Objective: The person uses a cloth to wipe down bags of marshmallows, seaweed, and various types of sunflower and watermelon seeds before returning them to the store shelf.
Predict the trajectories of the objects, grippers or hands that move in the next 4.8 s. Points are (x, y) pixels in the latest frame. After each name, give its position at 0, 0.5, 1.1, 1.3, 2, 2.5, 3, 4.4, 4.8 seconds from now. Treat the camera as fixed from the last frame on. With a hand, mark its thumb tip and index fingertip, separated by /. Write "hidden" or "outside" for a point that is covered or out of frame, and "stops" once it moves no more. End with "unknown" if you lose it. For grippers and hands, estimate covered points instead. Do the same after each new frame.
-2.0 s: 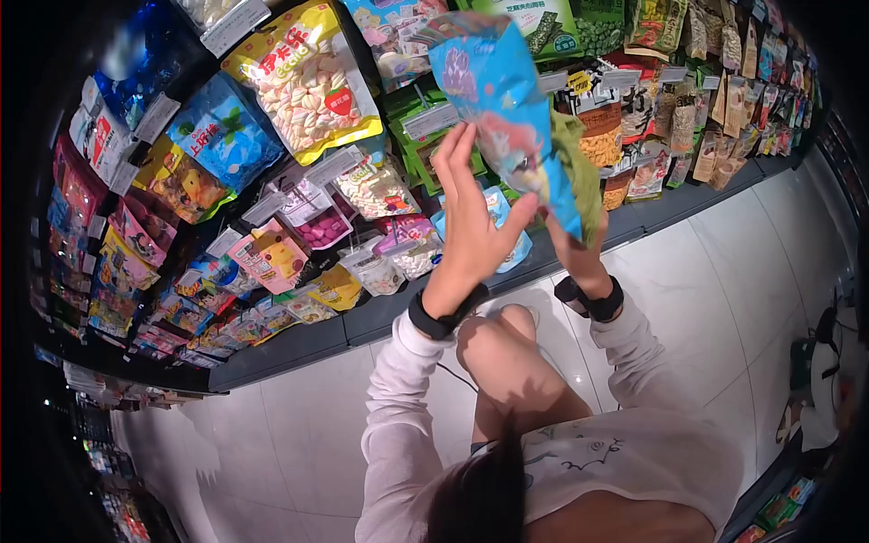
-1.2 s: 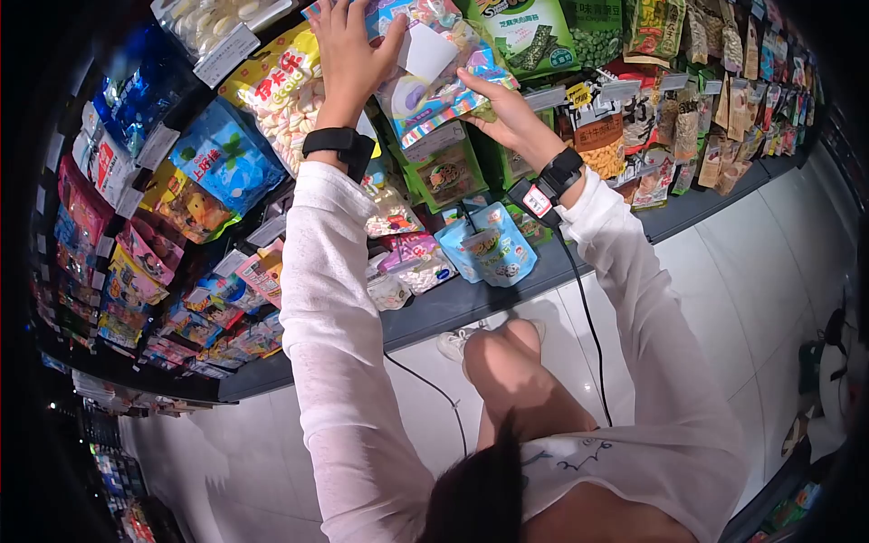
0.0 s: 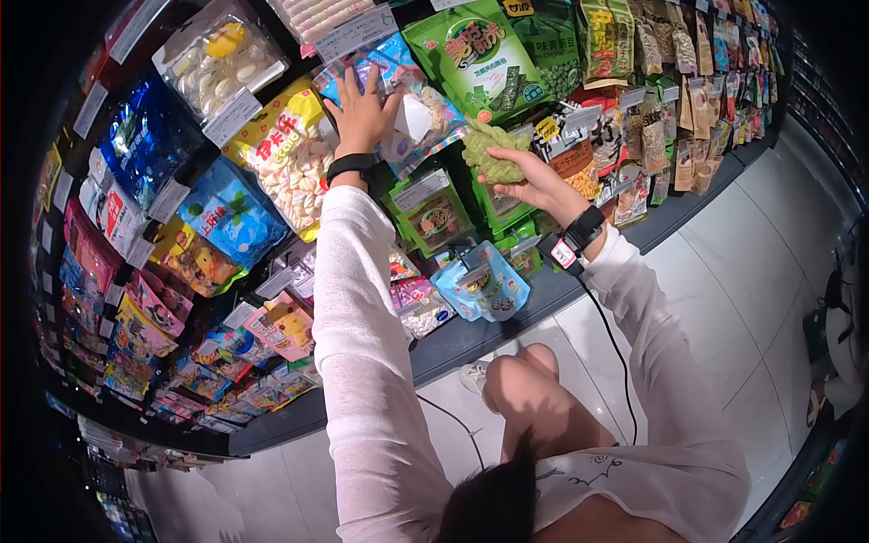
green cloth: (494, 152) (573, 186) (656, 154) (615, 125) (554, 204) hidden outside outside outside
left hand: (399, 93)/(374, 65) (416, 152)/(384, 121) (261, 251)/(247, 233) (275, 203)/(261, 194) (355, 58)/(358, 65) outside outside/(280, 6) outside outside/(309, 8)
right hand: (494, 149)/(484, 151) (586, 191)/(567, 187) (677, 154)/(650, 147) (632, 138)/(608, 128) (564, 207)/(556, 189) unknown

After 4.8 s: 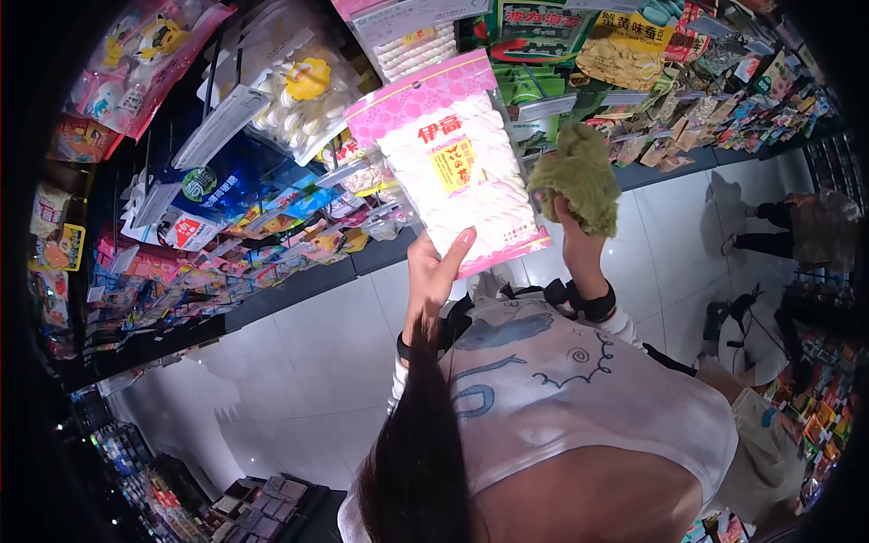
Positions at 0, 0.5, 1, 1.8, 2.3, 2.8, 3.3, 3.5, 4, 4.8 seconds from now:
green cloth: (577, 178) (498, 224) (504, 250) (587, 185) (618, 154) (490, 176) (516, 170) (580, 169) (514, 94) (494, 9)
pink and white marshmallow bag: (451, 166) (486, 153) (495, 155) (509, 191) (490, 193) (443, 202) (441, 186) (495, 204) (451, 136) (440, 77)
left hand: (469, 236)/(468, 222) (504, 253)/(481, 210) (494, 246)/(504, 210) (502, 230)/(493, 214) (489, 231)/(478, 214) (412, 229)/(445, 203) (414, 223)/(433, 202) (472, 232)/(454, 193) (428, 129)/(423, 116) (414, 68)/(401, 60)
right hand: (555, 210)/(566, 183) (501, 249)/(494, 214) (518, 274)/(513, 220) (555, 218)/(541, 177) (601, 180)/(591, 153) (504, 223)/(500, 175) (525, 203)/(517, 168) (548, 189)/(538, 157) (493, 99)/(487, 83) (484, 38)/(478, 26)

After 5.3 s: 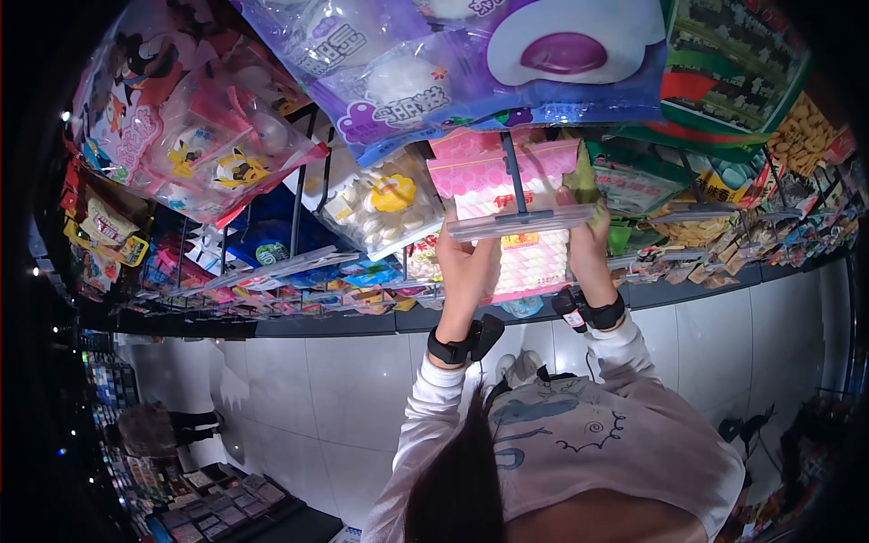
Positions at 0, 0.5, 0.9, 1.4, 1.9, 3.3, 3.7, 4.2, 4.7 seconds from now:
green cloth: (584, 174) (573, 163) (598, 224) (464, 290) (427, 238) (418, 350) (423, 362) (466, 341) (416, 349)
pink and white marshmallow bag: (513, 220) (505, 178) (507, 189) stops
white marshmallow bag with yellow label: (380, 198) (380, 198) (380, 198) (380, 198) (382, 198) (352, 287) (351, 298) (370, 326) (394, 347)
left hand: (495, 222)/(481, 211) (489, 179)/(461, 174) (397, 249)/(371, 247) (362, 263)/(337, 251) (369, 256)/(356, 250) (343, 337)/(338, 295) (342, 352)/(333, 312) (369, 366)/(359, 336) (402, 392)/(385, 366)
right hand: (562, 196)/(563, 180) (550, 172)/(574, 162) (570, 230)/(593, 222) (456, 305)/(478, 255) (419, 237)/(442, 203) (416, 360)/(426, 331) (419, 374)/(430, 341) (451, 364)/(462, 341) (413, 390)/(397, 368)

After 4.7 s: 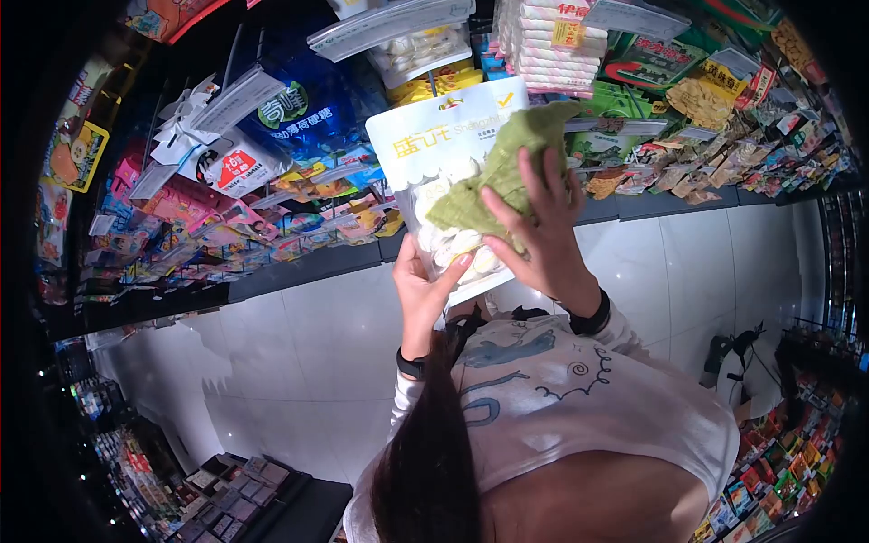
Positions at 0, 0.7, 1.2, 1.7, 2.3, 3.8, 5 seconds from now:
green cloth: (505, 174) (583, 189) (592, 207) (591, 204) (616, 189) (500, 215) (564, 212)
white marshmallow bag with yellow label: (462, 187) (482, 188) (488, 169) (497, 167) (537, 210) (488, 205) (467, 190)
left hand: (472, 255)/(442, 224) (479, 252)/(457, 219) (485, 226)/(473, 200) (485, 228)/(475, 203) (509, 261)/(501, 220) (504, 274)/(490, 232) (490, 262)/(461, 225)
right hand: (496, 240)/(485, 198) (584, 232)/(589, 191) (596, 236)/(593, 214) (592, 234)/(596, 214) (613, 217)/(621, 183) (524, 240)/(516, 213) (546, 254)/(567, 222)

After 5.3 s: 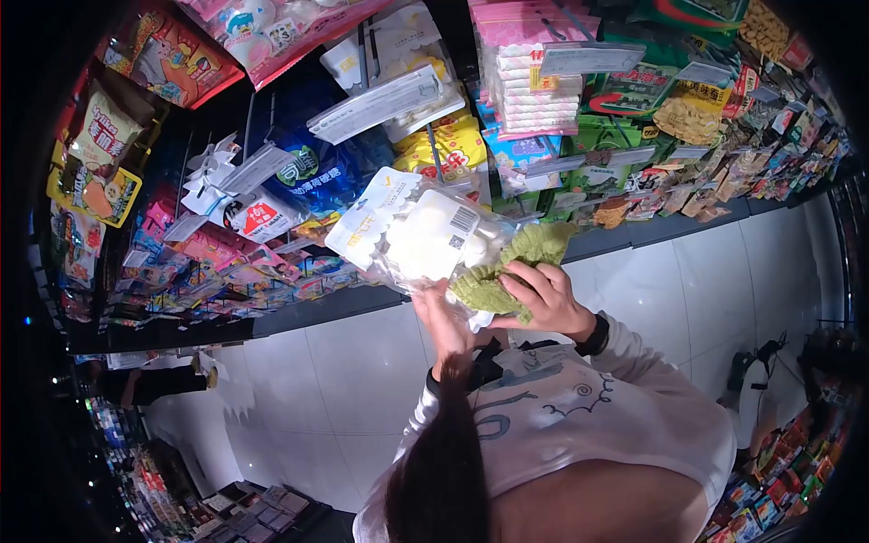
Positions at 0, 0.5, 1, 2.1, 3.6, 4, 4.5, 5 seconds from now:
green cloth: (509, 271) (518, 259) (525, 248) (475, 223) (553, 184) (730, 164) (763, 82) (756, 79)
white marshmallow bag with yellow label: (424, 240) (492, 187) (453, 164) (420, 127) (421, 89) stops
left hand: (443, 285)/(427, 265) (466, 224)/(413, 191) (407, 169)/(372, 151) (370, 112)/(351, 102) (447, 149)/(420, 133) (696, 133)/(692, 99) (712, 39)/outside (743, 40)/(719, 10)
right hand: (498, 320)/(508, 279) (534, 234)/(550, 200) (516, 225)/(523, 200) (461, 197)/(469, 169) (562, 191)/(569, 183) (739, 174)/(736, 162) (777, 84)/(769, 49) (769, 73)/(746, 37)

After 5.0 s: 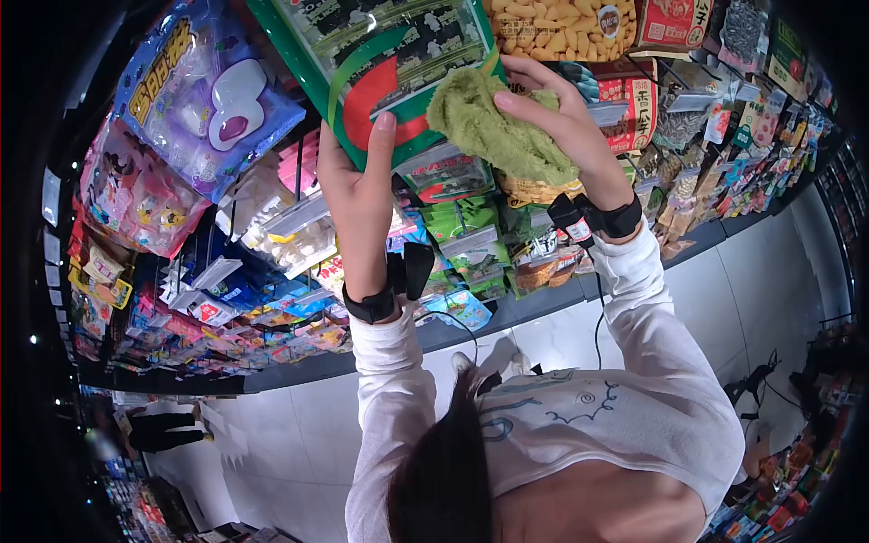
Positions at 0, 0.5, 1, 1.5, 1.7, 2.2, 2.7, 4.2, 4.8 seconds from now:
green cloth: (497, 125) (535, 160) (556, 318) (561, 255) (514, 288) (536, 276) (528, 281) (499, 281) (495, 256)
large green seaweed bag: (387, 61) (408, 67) (429, 208) (509, 244) (494, 246) (503, 241) (460, 248) (436, 318) (439, 321)
left hand: (385, 117)/(365, 94) (391, 157)/(364, 128) (434, 267)/(427, 258) (516, 304)/(503, 283) (507, 312)/(486, 285) (509, 308)/(494, 280) (474, 304)/(464, 292) (499, 332)/(497, 331) (466, 312)/(469, 307)
right hand: (498, 106)/(492, 64) (567, 123)/(532, 90) (556, 291)/(550, 270) (563, 283)/(576, 249) (499, 347)/(492, 307) (534, 322)/(511, 280) (519, 328)/(499, 295) (508, 325)/(487, 298) (500, 313)/(475, 287)

